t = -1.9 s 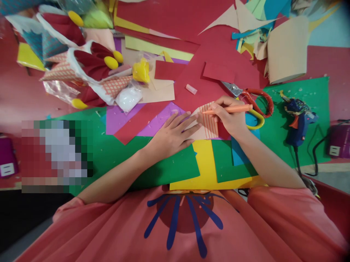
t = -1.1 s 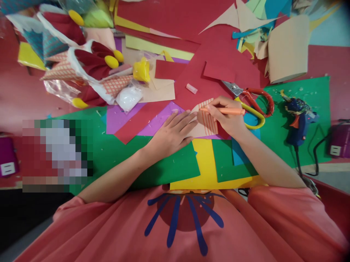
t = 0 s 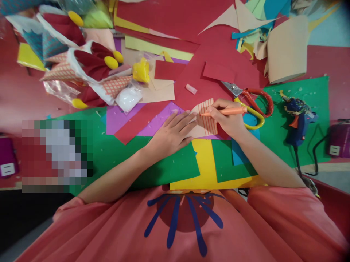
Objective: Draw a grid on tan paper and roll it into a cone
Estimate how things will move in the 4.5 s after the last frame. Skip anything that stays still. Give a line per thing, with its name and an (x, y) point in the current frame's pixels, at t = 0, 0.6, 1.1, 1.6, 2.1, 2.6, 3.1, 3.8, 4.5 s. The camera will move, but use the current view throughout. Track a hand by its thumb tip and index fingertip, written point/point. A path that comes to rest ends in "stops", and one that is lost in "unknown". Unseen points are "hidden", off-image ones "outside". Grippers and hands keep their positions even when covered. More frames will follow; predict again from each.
fan-shaped tan paper with orange lines: (205, 119) (203, 117) (202, 117) (201, 115) (202, 115) (201, 112) stops
left hand: (194, 138)/(197, 123) (193, 137)/(198, 119) (193, 136)/(197, 119) (192, 135)/(196, 118) (192, 134)/(196, 118) (189, 131)/(195, 116) stops
right hand: (208, 108)/(209, 116) (210, 106)/(213, 117) (206, 112)/(210, 120) (211, 107)/(211, 116) (206, 112)/(210, 120) (208, 111)/(210, 120) (208, 112)/(212, 120) (206, 113)/(211, 121) (207, 115)/(212, 124)

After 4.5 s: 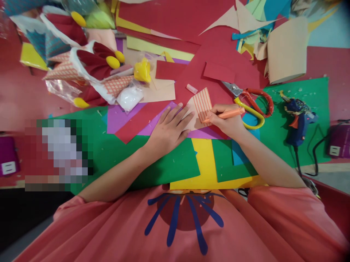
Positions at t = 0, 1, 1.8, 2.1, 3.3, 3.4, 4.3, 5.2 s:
orange marker pen: (225, 116) (233, 110) (227, 111) (226, 111) (228, 111) (232, 110) (223, 112) (226, 112)
fan-shaped tan paper with orange lines: (200, 111) (201, 110) (206, 124) (206, 124) (206, 124) (206, 123) (206, 120) (206, 118)
left hand: (190, 130)/(195, 114) (189, 131)/(195, 114) (194, 141)/(202, 125) (195, 141)/(202, 125) (195, 140)/(202, 125) (194, 140)/(201, 123) stops
right hand: (207, 115)/(212, 124) (214, 108)/(217, 117) (209, 105)/(207, 111) (208, 105)/(206, 112) (210, 106)/(208, 115) (214, 102)/(209, 110) (206, 107)/(204, 113) (208, 110)/(208, 119)

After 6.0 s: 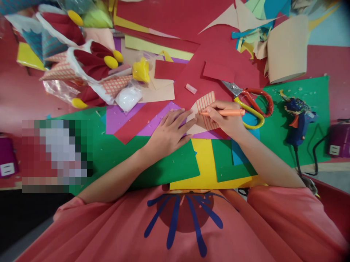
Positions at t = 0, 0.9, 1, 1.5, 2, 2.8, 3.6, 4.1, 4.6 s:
orange marker pen: (223, 113) (224, 112) (224, 112) (225, 113) (225, 113) (225, 115) (231, 111) (227, 110) (223, 111)
left hand: (192, 135)/(196, 120) (192, 136)/(198, 119) (192, 136)/(198, 119) (192, 136)/(200, 122) (192, 135)/(199, 123) (192, 135)/(198, 123) (192, 136)/(199, 122) (194, 143)/(202, 130) (194, 143)/(202, 130)
right hand: (206, 108)/(204, 115) (208, 108)/(206, 116) (208, 108)/(206, 116) (207, 109)/(210, 118) (210, 111)/(214, 121) (210, 116)/(213, 125) (212, 110)/(213, 121) (209, 103)/(205, 110) (204, 106)/(203, 110)

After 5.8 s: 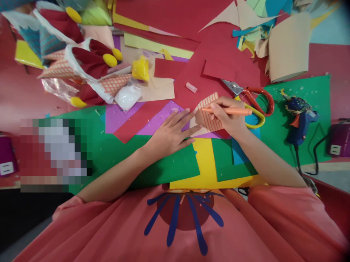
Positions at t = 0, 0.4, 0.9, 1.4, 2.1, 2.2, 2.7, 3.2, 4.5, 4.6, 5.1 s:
fan-shaped tan paper with orange lines: (207, 116) (207, 116) (205, 112) (205, 111) (204, 109) (204, 109) (204, 109) (204, 109) (208, 117) stops
left hand: (194, 140)/(204, 126) (194, 141)/(203, 127) (194, 139)/(201, 124) (193, 139)/(200, 126) (193, 138)/(201, 125) (193, 138)/(202, 124) (193, 138)/(202, 126) (193, 138)/(202, 126) (194, 144)/(204, 133) stops
right hand: (209, 103)/(208, 113) (205, 106)/(204, 113) (210, 106)/(209, 116) (205, 109)/(207, 118) (205, 109)/(208, 119) (207, 112)/(210, 121) (207, 112)/(211, 122) (207, 114)/(212, 124) (209, 102)/(207, 109) (207, 102)/(205, 108) (207, 104)/(204, 105)

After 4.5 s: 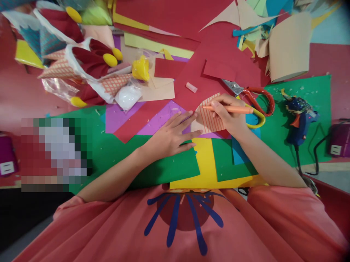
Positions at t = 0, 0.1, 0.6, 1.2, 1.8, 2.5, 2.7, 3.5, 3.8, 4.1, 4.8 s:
orange marker pen: (228, 109) (226, 109) (225, 108) (221, 110) (221, 111) (223, 111) (222, 111) (221, 112) (224, 112) stops
fan-shaped tan paper with orange lines: (208, 117) (208, 117) (208, 117) (208, 117) (209, 117) (208, 112) (207, 112) (207, 106) stops
left hand: (194, 144)/(204, 133) (194, 144)/(205, 133) (194, 144)/(203, 133) (196, 143)/(200, 133) (196, 143)/(201, 133) (194, 140)/(200, 128) (194, 139)/(200, 129) (192, 136)/(199, 125) stops
right hand: (210, 102)/(207, 109) (208, 102)/(206, 108) (207, 104)/(204, 105) (204, 107)/(201, 111) (204, 107)/(202, 112) (205, 106)/(204, 113) (205, 107)/(203, 114) (204, 108)/(203, 114) (205, 108)/(206, 117) (205, 108)/(204, 115) (206, 111)/(210, 121)

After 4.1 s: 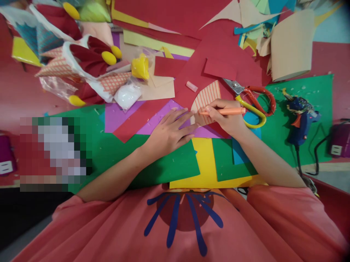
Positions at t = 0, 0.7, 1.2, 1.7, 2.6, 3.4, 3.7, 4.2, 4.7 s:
right hand: (205, 108)/(204, 115) (206, 110)/(210, 121) (207, 111)/(210, 120) (209, 113)/(212, 123) (204, 110)/(200, 109) (202, 108)/(199, 108) (203, 109)/(202, 114) stops

